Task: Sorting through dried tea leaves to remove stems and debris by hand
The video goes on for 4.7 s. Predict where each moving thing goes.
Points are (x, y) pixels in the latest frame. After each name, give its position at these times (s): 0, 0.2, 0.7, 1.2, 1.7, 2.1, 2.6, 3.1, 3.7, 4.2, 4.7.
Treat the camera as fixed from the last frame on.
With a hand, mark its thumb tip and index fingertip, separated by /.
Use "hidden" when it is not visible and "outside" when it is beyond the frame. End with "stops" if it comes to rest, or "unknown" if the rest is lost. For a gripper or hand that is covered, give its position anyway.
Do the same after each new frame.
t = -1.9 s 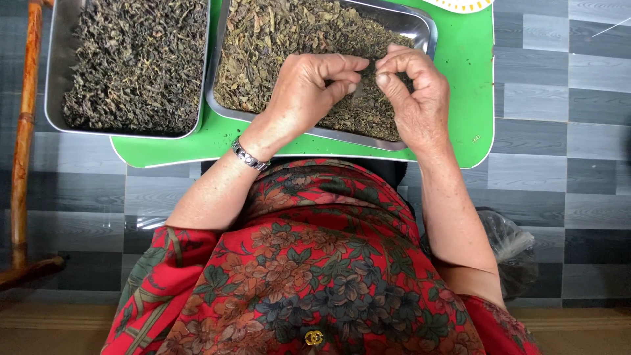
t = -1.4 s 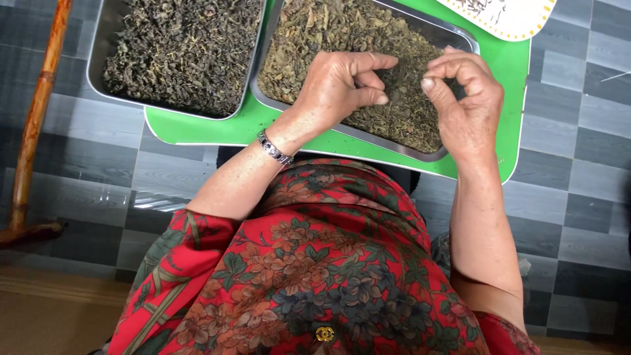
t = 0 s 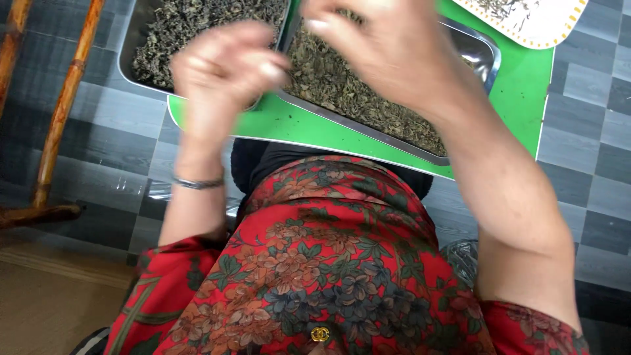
left hand: (286, 72)/(270, 34) (206, 9)/(181, 12) (262, 65)/(259, 44) (236, 52)/(230, 32) (222, 66)/(220, 72) (245, 84)/(237, 101) (275, 69)/(261, 83) (427, 121)/(435, 107) (398, 60)/(402, 67) (399, 44)/(408, 43) (407, 51)/(419, 42)

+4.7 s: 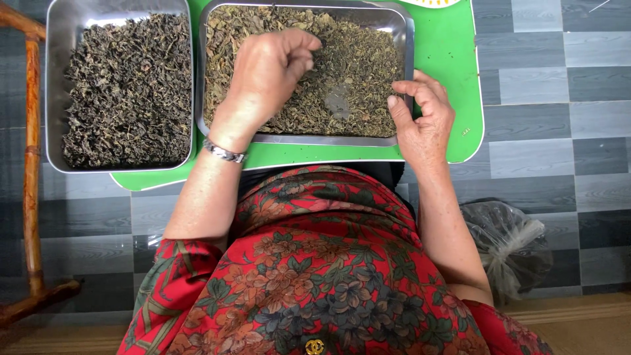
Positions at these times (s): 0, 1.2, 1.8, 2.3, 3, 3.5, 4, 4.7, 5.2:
left hand: (315, 60)/(322, 48) (357, 89)/(354, 90) (342, 78)/(338, 85) (324, 68)/(323, 77) (234, 57)/(230, 67) (217, 74)/(211, 73) (118, 79)/(116, 78) (266, 87)/(266, 77) (328, 92)/(332, 91)
right hand: (393, 97)/(396, 86) (393, 97)/(395, 87) (393, 97)/(395, 87) (393, 97)/(395, 87) (354, 92)/(350, 94) (355, 90)/(357, 92) (348, 99)/(351, 99) (353, 94)/(348, 93) (363, 92)/(359, 81)

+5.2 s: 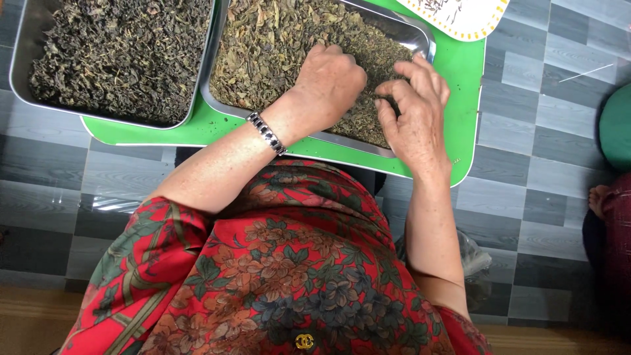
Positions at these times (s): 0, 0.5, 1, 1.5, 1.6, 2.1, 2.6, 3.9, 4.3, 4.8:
left hand: (342, 93)/(346, 93) (347, 89)/(346, 89) (331, 63)/(339, 67) (317, 69)/(319, 58) (316, 71)/(318, 62) (314, 69)/(316, 68) (311, 69)/(315, 63) (312, 77)/(316, 70) (314, 78)/(317, 74) (296, 50)/(293, 42)
right hand: (380, 102)/(380, 91) (383, 104)/(383, 95) (378, 99)/(375, 96) (369, 96)/(368, 101) (370, 97)/(368, 100) (371, 100)/(371, 98) (326, 109)/(325, 98) (352, 92)/(347, 89) (353, 86)/(350, 87) (335, 96)/(334, 88)

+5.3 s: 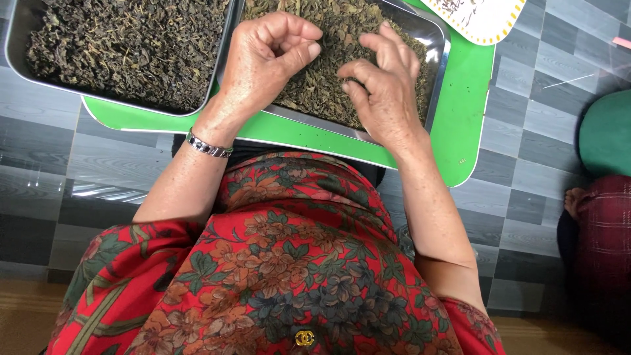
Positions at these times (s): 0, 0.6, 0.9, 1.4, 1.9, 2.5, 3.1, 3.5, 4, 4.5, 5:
left hand: (319, 47)/(317, 37) (321, 50)/(320, 42) (320, 52)/(319, 43) (319, 54)/(319, 47) (319, 56)/(318, 48) (289, 29)/(296, 23) (159, 6)/(168, 5) outside (400, 70)/(393, 56) (397, 65)/(386, 69) (388, 62)/(381, 71)
right hand: (346, 86)/(343, 74) (341, 85)/(343, 72) (344, 85)/(343, 70) (343, 89)/(345, 71) (347, 84)/(343, 70) (414, 56)/(410, 48) (429, 68)/(406, 50) (436, 68)/(399, 52) (449, 71)/(396, 53) (444, 80)/(394, 50) (423, 94)/(403, 56)

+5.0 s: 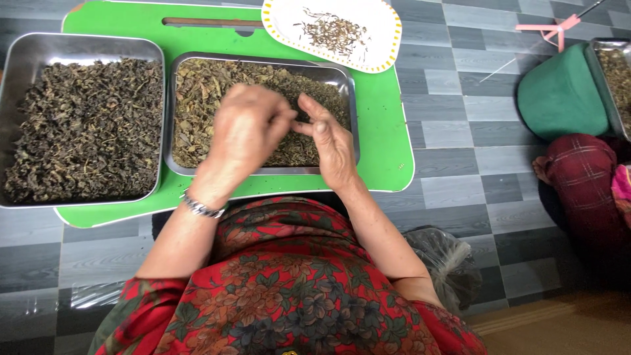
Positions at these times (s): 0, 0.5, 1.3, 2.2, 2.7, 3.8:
left hand: (288, 109)/(285, 117) (82, 125)/(76, 130) (306, 138)/(305, 122) (295, 135)/(292, 132) (290, 107)/(287, 116) (290, 114)/(291, 107)
right hand: (320, 125)/(305, 100) (349, 128)/(346, 121) (348, 134)/(350, 124) (345, 133)/(347, 125) (344, 132)/(345, 125) (299, 122)/(304, 117)

